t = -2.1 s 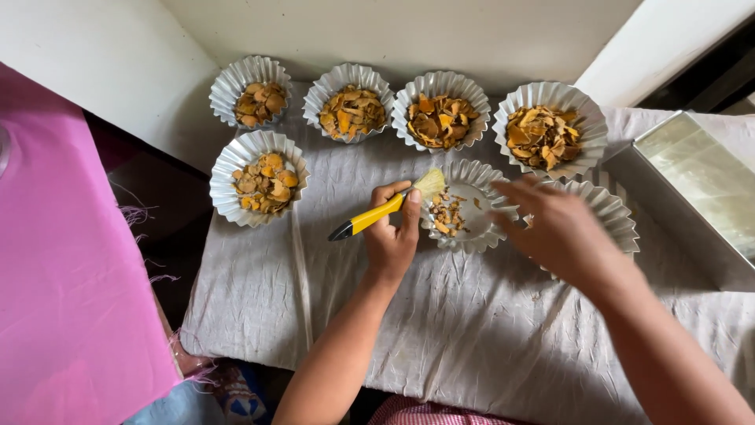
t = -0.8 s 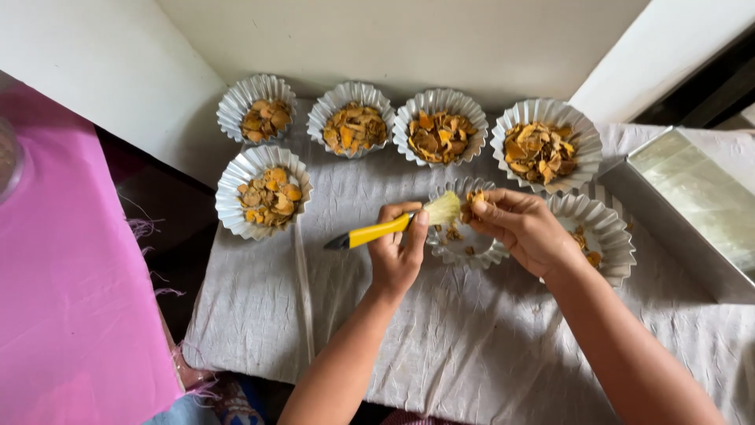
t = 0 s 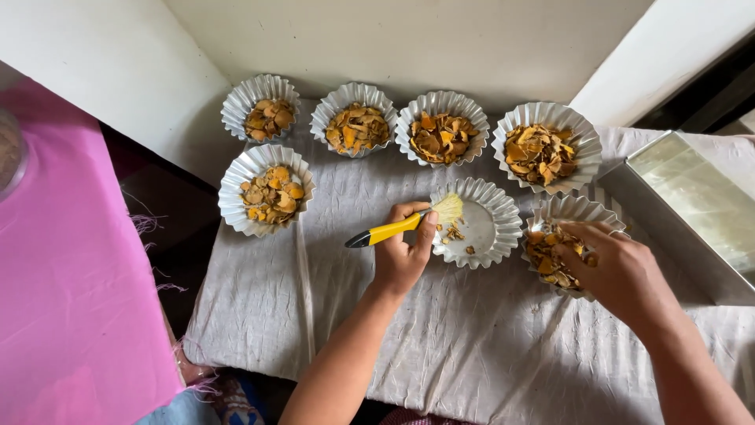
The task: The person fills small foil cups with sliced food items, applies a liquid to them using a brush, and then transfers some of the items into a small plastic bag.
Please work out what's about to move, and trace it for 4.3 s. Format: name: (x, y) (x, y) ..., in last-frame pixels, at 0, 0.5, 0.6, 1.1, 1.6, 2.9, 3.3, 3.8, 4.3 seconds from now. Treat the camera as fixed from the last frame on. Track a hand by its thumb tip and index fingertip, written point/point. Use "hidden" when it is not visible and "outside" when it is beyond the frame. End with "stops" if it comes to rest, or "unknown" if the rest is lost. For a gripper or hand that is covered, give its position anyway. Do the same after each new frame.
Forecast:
yellow-handled brush: (403, 226) (399, 220) (400, 220) (397, 219) (392, 217) (392, 223) (393, 217) stops
left hand: (432, 218)/(428, 208) (430, 212)/(423, 203) (431, 212)/(424, 203) (428, 211)/(420, 201) (421, 208)/(414, 198) (423, 216)/(419, 206) (422, 207)/(416, 201) (420, 205)/(411, 197) (419, 206)/(410, 197)
right hand: (560, 252)/(557, 220) (469, 264)/(466, 243) (469, 253)/(463, 240) (455, 248)/(455, 228) (442, 250)/(441, 228) (569, 252)/(562, 231) (471, 246)/(461, 231) (435, 239)/(432, 222) (436, 244)/(439, 234)

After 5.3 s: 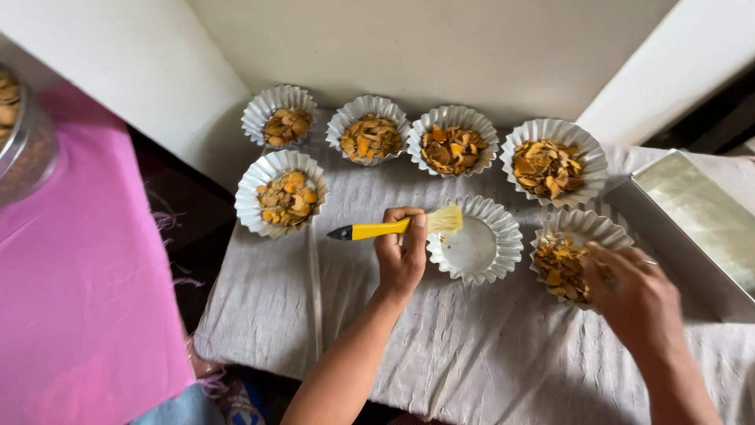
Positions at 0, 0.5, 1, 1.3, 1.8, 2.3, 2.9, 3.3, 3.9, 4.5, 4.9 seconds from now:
yellow-handled brush: (395, 228) (255, 148) (269, 152) (266, 168) stops
small fluted metal cup: (474, 240) (478, 243) (478, 243) (478, 242) (405, 218) (393, 216) stops
fluted metal cup: (582, 256) (598, 262) (589, 260) (578, 257) (513, 261) (497, 259) (499, 247) (502, 247) (500, 244) (511, 238) (511, 238)
small clear plastic bag: hidden hidden hidden hidden hidden hidden hidden (722, 246) outside (591, 314) (594, 283)
left hand: (421, 220)/(422, 218) (272, 172)/(247, 149) (289, 171)/(270, 158) (440, 285)/(459, 255) (377, 257)/(385, 245) (402, 282)/(414, 249) (493, 298)/(497, 269) (491, 294)/(493, 271) (495, 298)/(492, 273) (551, 290)/(550, 303) (543, 269)/(541, 249)
right hand: (586, 265)/(590, 246) (636, 316)/(637, 294) (613, 321)/(617, 294) (600, 317)/(604, 293) (541, 311)/(548, 276) (735, 258)/outside outside (747, 259)/(743, 259) outside (673, 377)/(581, 241) (564, 347)/(598, 225)

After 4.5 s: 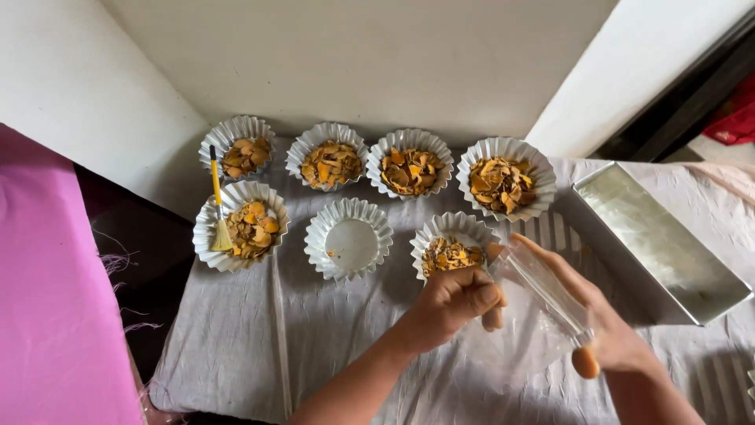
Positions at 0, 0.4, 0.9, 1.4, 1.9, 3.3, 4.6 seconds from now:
small clear plastic bag: (531, 316) (530, 287) (504, 297) (498, 285) (507, 305) (506, 254) (492, 251)
bunch of dried orange slices: (452, 257) (452, 257) (452, 257) (452, 257) (452, 257) (468, 267) (477, 244)
left hand: (495, 297)/(497, 309) (481, 278)/(483, 258) (499, 301)/(509, 269) (498, 296)/(500, 270) (515, 325)/(508, 314) (454, 270)/(460, 249) (468, 232)/(487, 216)
right hand: (595, 371)/(518, 247) (511, 351)/(527, 231) (490, 342)/(503, 252) (487, 331)/(506, 243) (481, 336)/(489, 270) (494, 287)/(502, 221) (475, 283)/(493, 211)

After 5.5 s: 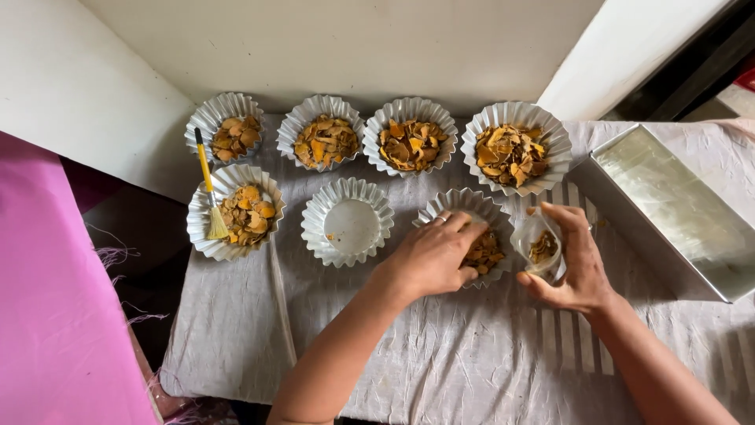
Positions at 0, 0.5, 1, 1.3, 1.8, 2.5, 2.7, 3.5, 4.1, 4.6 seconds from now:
small clear plastic bag: (539, 244) (521, 244) (516, 238) (508, 244) (508, 242) (518, 241) (515, 243) (541, 244) (529, 247) (524, 248)
bunch of dried orange slices: (483, 251) (482, 252) (468, 231) (479, 236) (495, 242) (510, 242) (512, 244) (542, 243) (530, 245) (525, 247)
left hand: (473, 272)/(483, 230) (468, 257)/(480, 237) (470, 229)/(481, 215) (486, 246)/(493, 220) (490, 229)/(508, 205) (499, 246)/(502, 240) (522, 284)/(507, 249) (464, 251)/(469, 229) (487, 266)/(479, 233) (468, 242)/(478, 227)
right hand: (515, 280)/(541, 205) (508, 282)/(521, 208) (499, 273)/(525, 198) (488, 280)/(513, 206) (486, 273)/(518, 201) (490, 272)/(530, 198) (493, 272)/(530, 200) (515, 287)/(538, 209) (503, 295)/(531, 208) (495, 290)/(531, 205)

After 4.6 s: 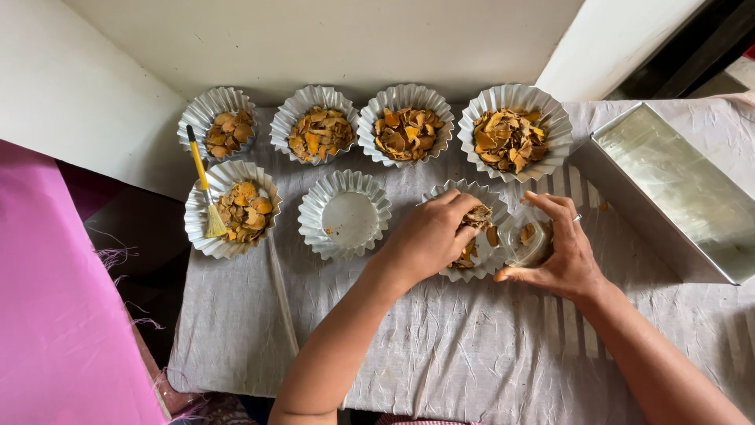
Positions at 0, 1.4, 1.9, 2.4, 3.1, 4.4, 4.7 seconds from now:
small clear plastic bag: (525, 236) (513, 233) (517, 234) (543, 217) (523, 225) (512, 227) (515, 232)
bunch of dried orange slices: (526, 235) (509, 229) (516, 236) (545, 220) (524, 227) (505, 220) (513, 226)
left hand: (467, 232)/(478, 216) (502, 226)/(507, 209) (519, 275)/(512, 239) (459, 247)/(465, 218) (456, 249)/(458, 233) (506, 221)/(507, 204) (497, 223)/(524, 204)
right hand: (497, 279)/(531, 192) (478, 259)/(528, 185) (482, 262)/(529, 191) (507, 246)/(552, 176) (491, 253)/(528, 180) (475, 252)/(513, 181) (481, 261)/(524, 181)

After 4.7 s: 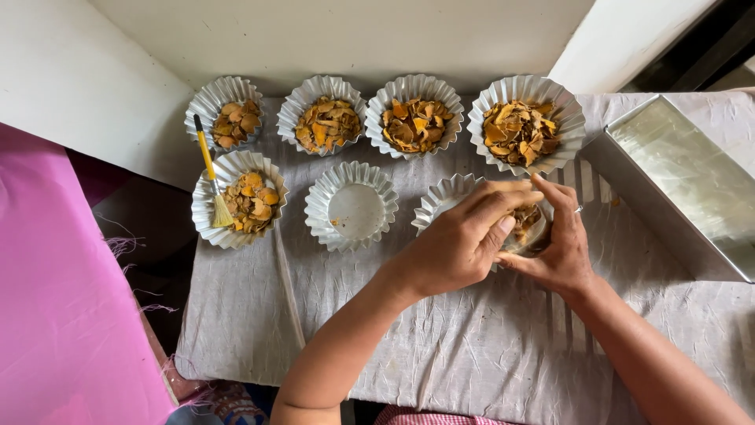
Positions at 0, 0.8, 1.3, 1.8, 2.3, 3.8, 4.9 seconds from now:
small clear plastic bag: (527, 227) (528, 225) (528, 229) (558, 215) (552, 219) (540, 223) (516, 226)
bunch of dried orange slices: (525, 221) (531, 222) (533, 225) (558, 217) (552, 220) (541, 223) (506, 225)
left hand: (511, 217)/(539, 198) (528, 259)/(527, 240) (533, 268)/(537, 236) (465, 245)/(472, 245) (454, 240)/(464, 239) (477, 241)/(478, 225) (501, 237)/(498, 211)
right hand: (491, 255)/(537, 175) (492, 262)/(551, 177) (506, 249)/(537, 188) (519, 226)/(571, 167) (514, 228)/(562, 172) (507, 234)/(548, 177) (485, 251)/(526, 184)

